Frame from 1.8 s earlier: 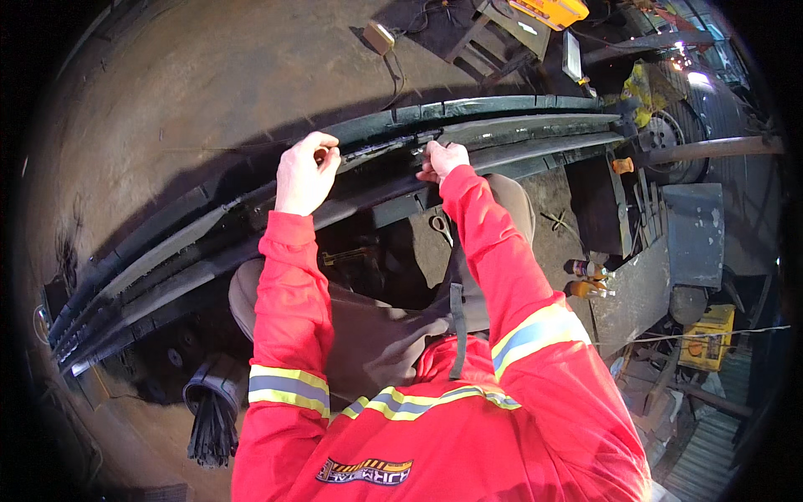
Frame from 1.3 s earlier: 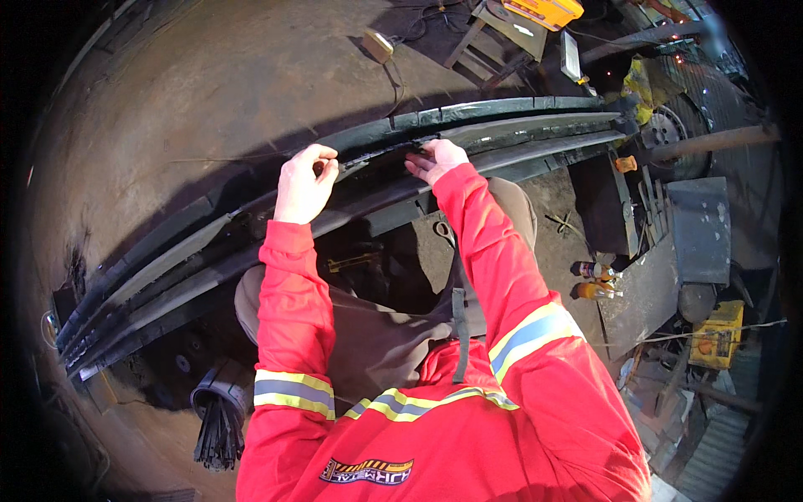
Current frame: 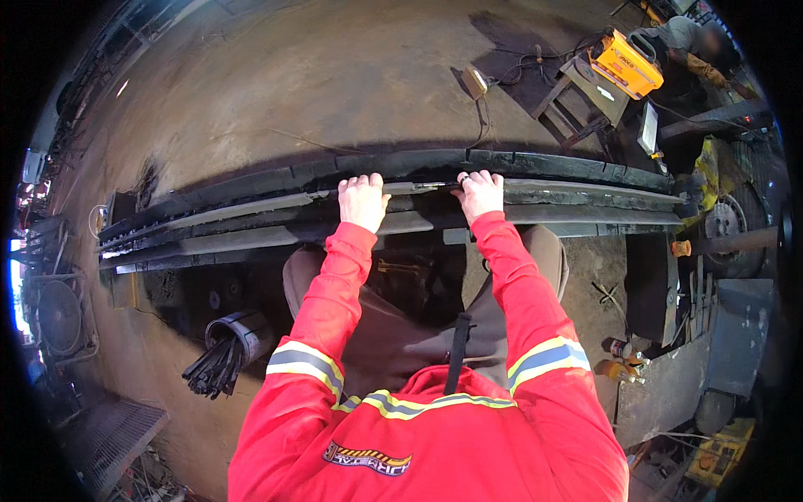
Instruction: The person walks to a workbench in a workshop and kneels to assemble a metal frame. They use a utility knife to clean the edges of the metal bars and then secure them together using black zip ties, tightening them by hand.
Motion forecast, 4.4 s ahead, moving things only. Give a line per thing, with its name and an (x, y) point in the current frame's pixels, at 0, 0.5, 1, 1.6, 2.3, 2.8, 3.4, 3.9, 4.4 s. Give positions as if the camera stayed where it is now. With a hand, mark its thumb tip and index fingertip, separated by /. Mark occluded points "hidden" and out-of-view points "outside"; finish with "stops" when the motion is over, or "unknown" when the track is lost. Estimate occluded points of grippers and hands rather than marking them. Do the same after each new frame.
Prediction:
long dark metal bar with black rubber strips: (412, 188) (407, 203) (382, 215) (375, 219) (372, 217) (381, 214) (389, 211) (398, 209) (418, 214)
left hand: (388, 196)/(375, 187) (388, 209)/(378, 200) (393, 248)/(381, 209) (337, 224)/(349, 210) (360, 210)/(359, 208) (359, 219)/(356, 214) (356, 212)/(355, 208) (351, 212)/(348, 209) (337, 213)/(335, 204)
right hand: (456, 192)/(460, 179) (460, 201)/(463, 195) (465, 221)/(464, 202) (409, 241)/(414, 209) (361, 229)/(373, 211) (368, 219)/(372, 210) (363, 222)/(367, 216) (372, 225)/(375, 217) (362, 221)/(368, 211)

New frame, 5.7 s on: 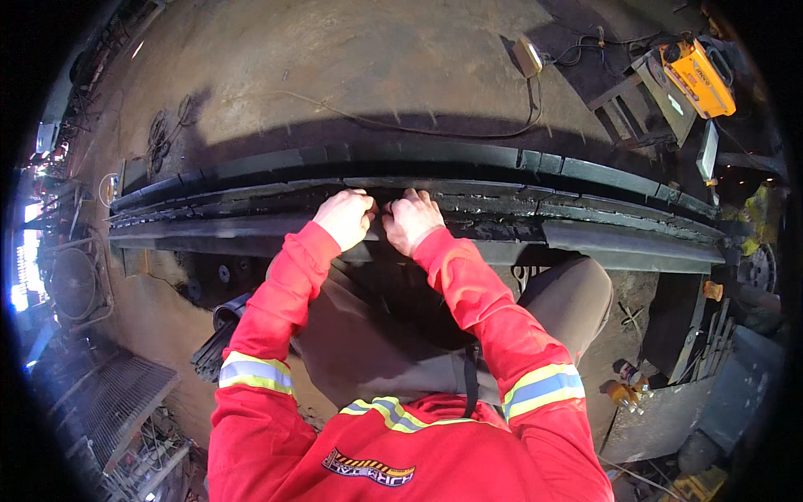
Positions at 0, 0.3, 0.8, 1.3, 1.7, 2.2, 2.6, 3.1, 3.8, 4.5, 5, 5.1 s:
long dark metal bar with black rubber strips: (389, 216) (382, 206) (383, 210) (374, 207) (372, 210) (374, 212) (454, 201) (459, 203) (459, 206) (456, 204) (366, 214) (362, 214)
left hand: (367, 216)/(366, 214) (376, 215)/(381, 211) (374, 214)/(378, 211) (321, 194)/(327, 184) (341, 205)/(348, 197) (376, 219)/(374, 215) (365, 209)/(366, 205) (353, 207)/(357, 204) (357, 210)/(358, 205) (355, 210)/(354, 208) (323, 203)/(326, 200) (298, 202)/(304, 198)
right hand: (387, 220)/(395, 214) (389, 216)/(396, 215) (389, 216)/(394, 215) (388, 214)/(393, 213) (392, 213)/(395, 212) (390, 215)/(392, 212) (383, 217)/(386, 209) (371, 217)/(370, 208) (371, 213)/(378, 208) (368, 217)/(370, 210) (385, 213)/(382, 210) (384, 216)/(378, 211)

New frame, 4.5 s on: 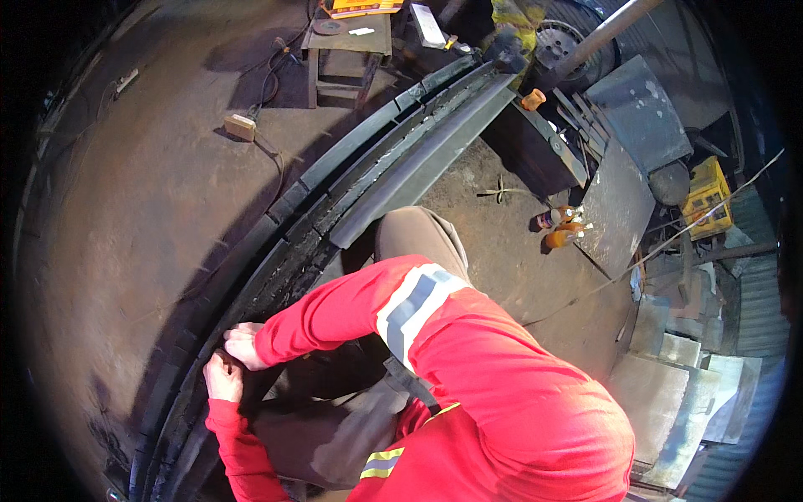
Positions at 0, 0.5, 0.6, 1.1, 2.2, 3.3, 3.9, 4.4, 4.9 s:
long dark metal bar with black rubber strips: (279, 289) (234, 361) (233, 364) (231, 364) (224, 378) (218, 380) (223, 381) (225, 375) (237, 359)
left hand: (230, 364)/(228, 365) (206, 383)/(206, 379) (197, 397)/(197, 391) (201, 387)/(200, 384) (196, 387)/(195, 380) (200, 403)/(200, 400) (206, 405)/(207, 403) (228, 397)/(222, 392) (229, 386)/(226, 393)
right hand: (243, 359)/(240, 353) (241, 349)/(239, 348) (242, 352)/(238, 352) (240, 356)/(239, 346) (232, 381)/(214, 361) (233, 371)/(229, 374) (239, 375)/(234, 376) (239, 351)/(228, 358) (248, 358)/(239, 352)

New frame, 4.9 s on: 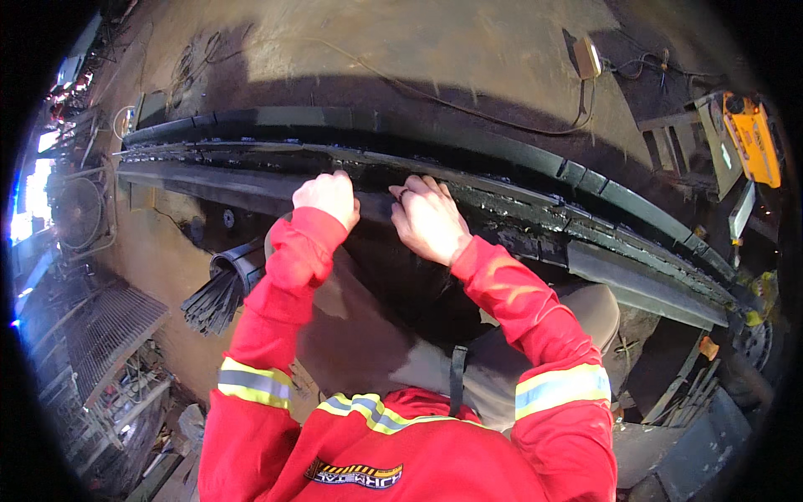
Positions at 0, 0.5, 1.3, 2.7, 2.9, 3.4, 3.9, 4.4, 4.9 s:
long dark metal bar with black rubber strips: (389, 193) (379, 196) (373, 193) (367, 184) (367, 184) (370, 188) (367, 197) (368, 196) (368, 190)
left hand: (350, 196)/(338, 195) (346, 195)/(333, 194) (352, 195)/(325, 197) (397, 276)/(382, 275) (407, 277)/(397, 271) (394, 274)/(396, 266) (381, 266)/(382, 260) (373, 264)/(375, 263) (380, 276)/(379, 273)
right hand: (400, 209)/(398, 192) (388, 208)/(394, 197) (385, 206)/(392, 196) (365, 208)/(354, 193) (363, 205)/(369, 194) (373, 198)/(373, 193) (369, 207)/(366, 200) (377, 214)/(373, 207) (413, 269)/(420, 264)

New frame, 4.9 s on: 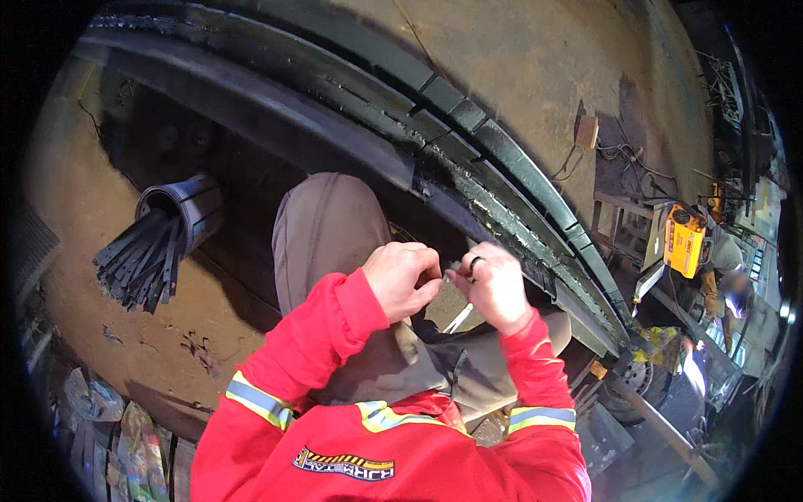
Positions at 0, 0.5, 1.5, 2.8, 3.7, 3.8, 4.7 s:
long dark metal bar with black rubber strips: (445, 188) (443, 184) (429, 164) (433, 173) (444, 185) (439, 175) (471, 210)
left hand: (436, 281)/(431, 277) (429, 214)/(431, 192) (398, 167)/(403, 167) (397, 165)/(406, 171) (414, 188)/(417, 190) (424, 209)/(416, 201) (436, 195)/(440, 187)
right hand: (453, 277)/(467, 275) (453, 209)/(455, 199) (449, 177)/(453, 178) (440, 186)/(444, 188) (471, 195)/(471, 182) (453, 198)/(455, 184) (450, 200)/(455, 193)

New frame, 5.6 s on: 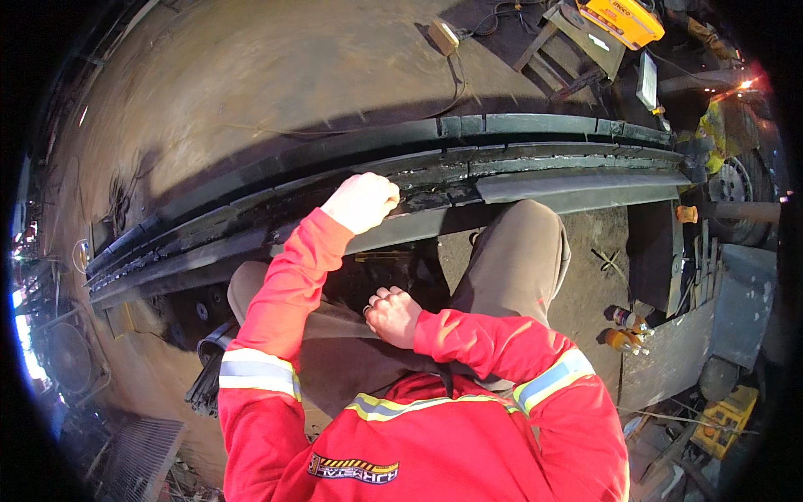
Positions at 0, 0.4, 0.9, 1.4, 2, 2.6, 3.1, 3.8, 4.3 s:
left hand: (392, 204)/(390, 202) (391, 205)/(386, 203) (389, 204)/(390, 203) (386, 205)/(384, 206) (389, 203)/(388, 201) (388, 196)/(386, 194) (380, 198)/(382, 196) (388, 203)/(374, 201) (360, 305)/(358, 295)
right hand: (377, 322)/(378, 317) (377, 323)/(377, 319) (378, 317)/(380, 313) (373, 315)/(378, 314) (371, 314)/(374, 312) (376, 312)/(377, 311) (371, 307)/(373, 309) (374, 309)/(374, 308) (381, 318)/(384, 314)

